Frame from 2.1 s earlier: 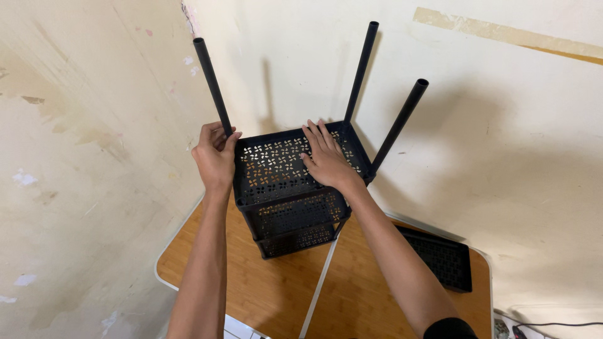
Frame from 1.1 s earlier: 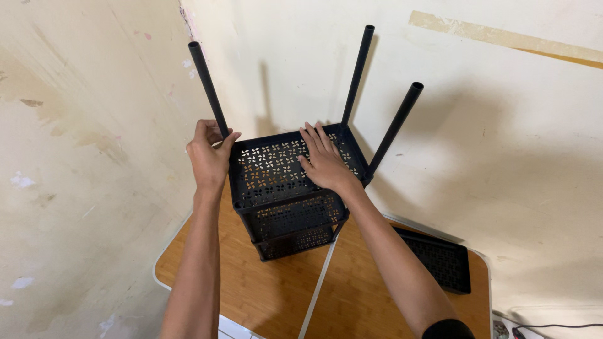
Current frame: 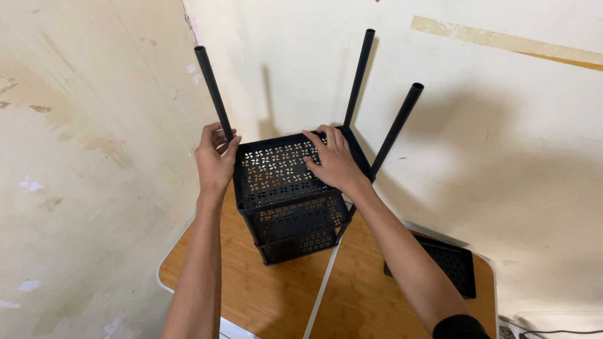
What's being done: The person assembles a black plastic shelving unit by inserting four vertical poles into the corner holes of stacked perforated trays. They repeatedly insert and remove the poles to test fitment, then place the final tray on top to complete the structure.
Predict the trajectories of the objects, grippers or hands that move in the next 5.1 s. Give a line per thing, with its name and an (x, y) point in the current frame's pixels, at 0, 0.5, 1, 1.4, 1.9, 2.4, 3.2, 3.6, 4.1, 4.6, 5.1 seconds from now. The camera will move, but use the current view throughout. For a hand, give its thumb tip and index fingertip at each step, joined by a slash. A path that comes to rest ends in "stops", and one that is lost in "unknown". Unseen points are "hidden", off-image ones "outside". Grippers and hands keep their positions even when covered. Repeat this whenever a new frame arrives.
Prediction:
left hand: (237, 136)/(225, 126) (236, 133)/(227, 123) (235, 136)/(229, 121) (237, 136)/(229, 124) (234, 135)/(230, 122) (232, 137)/(226, 125) (238, 140)/(227, 131) (237, 139)/(232, 138) (235, 133)/(227, 124) stops
right hand: (305, 160)/(305, 132) (304, 160)/(313, 130) (304, 161)/(313, 131) (304, 160)/(313, 131) (304, 160)/(312, 129) (305, 160)/(313, 130) (306, 160)/(314, 131) (305, 160)/(313, 130) (308, 166)/(316, 139) (305, 163)/(322, 132) (303, 159)/(326, 131)

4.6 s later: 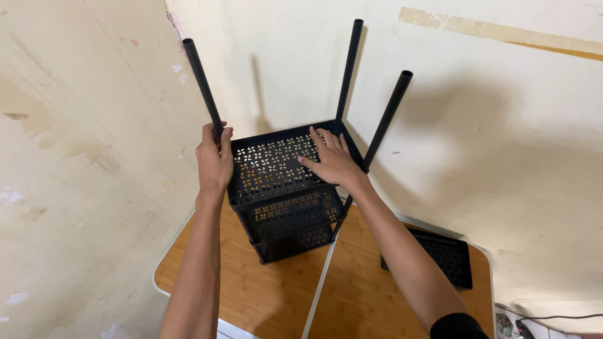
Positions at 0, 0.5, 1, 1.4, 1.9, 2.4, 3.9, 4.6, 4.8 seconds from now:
black plastic pole: (204, 88) (206, 81) (203, 82) (205, 82) (209, 82) (209, 84) (209, 84) (211, 63) (244, 62)
left hand: (227, 128)/(224, 125) (226, 122)/(222, 121) (223, 122)/(215, 110) (224, 120)/(214, 108) (230, 123)/(221, 109) (230, 128)/(223, 111) (228, 127)/(220, 118) (230, 107)/(217, 97) (242, 102)/(239, 87)

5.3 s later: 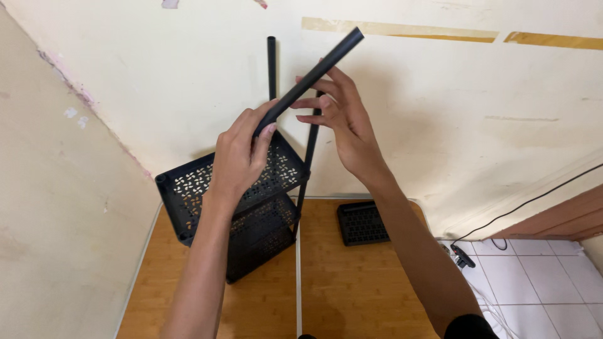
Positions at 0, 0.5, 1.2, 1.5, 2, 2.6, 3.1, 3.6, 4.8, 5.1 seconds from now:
black plastic pole: (306, 83) (489, 100) (457, 154) (432, 179) (408, 198) (401, 196) (421, 189) (421, 189) hidden hidden
black plastic pole: (313, 132) (313, 132) (313, 132) (313, 132) (313, 132) (313, 132) (313, 132) (313, 132) (339, 131) (341, 133)
left hand: (273, 125)/(276, 100) (395, 135)/(397, 115) (409, 172)/(409, 162) (392, 192)/(392, 185) (378, 211)/(379, 206) (377, 207)/(377, 202) (389, 169)/(392, 161) (396, 160)/(403, 151) (299, 178)/(283, 157) (298, 178)/(282, 158)
right hand: (326, 98)/(321, 62) (475, 88)/(463, 75) (473, 157)/(474, 148) (449, 192)/(456, 172) (423, 211)/(428, 192) (415, 211)/(415, 197) (409, 178)/(407, 159) (373, 162)/(371, 141) (327, 137)/(328, 156) (332, 144)/(327, 150)

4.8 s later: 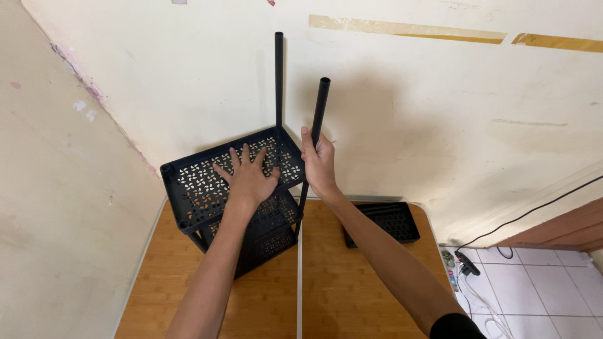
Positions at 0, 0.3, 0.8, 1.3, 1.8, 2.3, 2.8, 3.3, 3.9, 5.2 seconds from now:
black plastic pole: (318, 122) (318, 124) (316, 127) (314, 127) (311, 125) (316, 129) (313, 127) (309, 125) (305, 130) (303, 127)
left hand: (276, 171)/(262, 149) (275, 172)/(260, 151) (272, 168)/(266, 163) (272, 172)/(268, 166) (268, 172)/(266, 166) (270, 171)/(265, 162) (269, 172)/(263, 162) (265, 170)/(260, 161) stops
right hand: (304, 128)/(305, 149) (307, 135)/(303, 142) (304, 136)/(300, 145) (301, 136)/(301, 156) (295, 139)/(315, 157) (308, 151)/(299, 156) (296, 151)/(319, 160) (298, 165)/(302, 157) (301, 176)/(298, 163) (301, 172)/(294, 160)

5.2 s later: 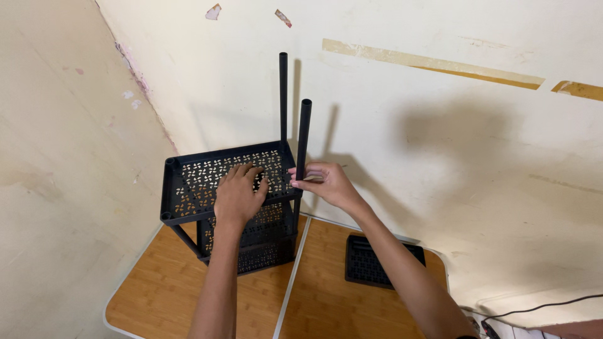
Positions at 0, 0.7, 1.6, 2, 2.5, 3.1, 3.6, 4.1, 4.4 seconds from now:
right hand: (294, 186)/(292, 174) (290, 190)/(298, 182) (291, 190)/(301, 184) (293, 191)/(298, 183) (294, 189)/(299, 181) (293, 187)/(301, 180) (293, 186)/(306, 180) (293, 186)/(306, 181) (295, 188)/(297, 177)

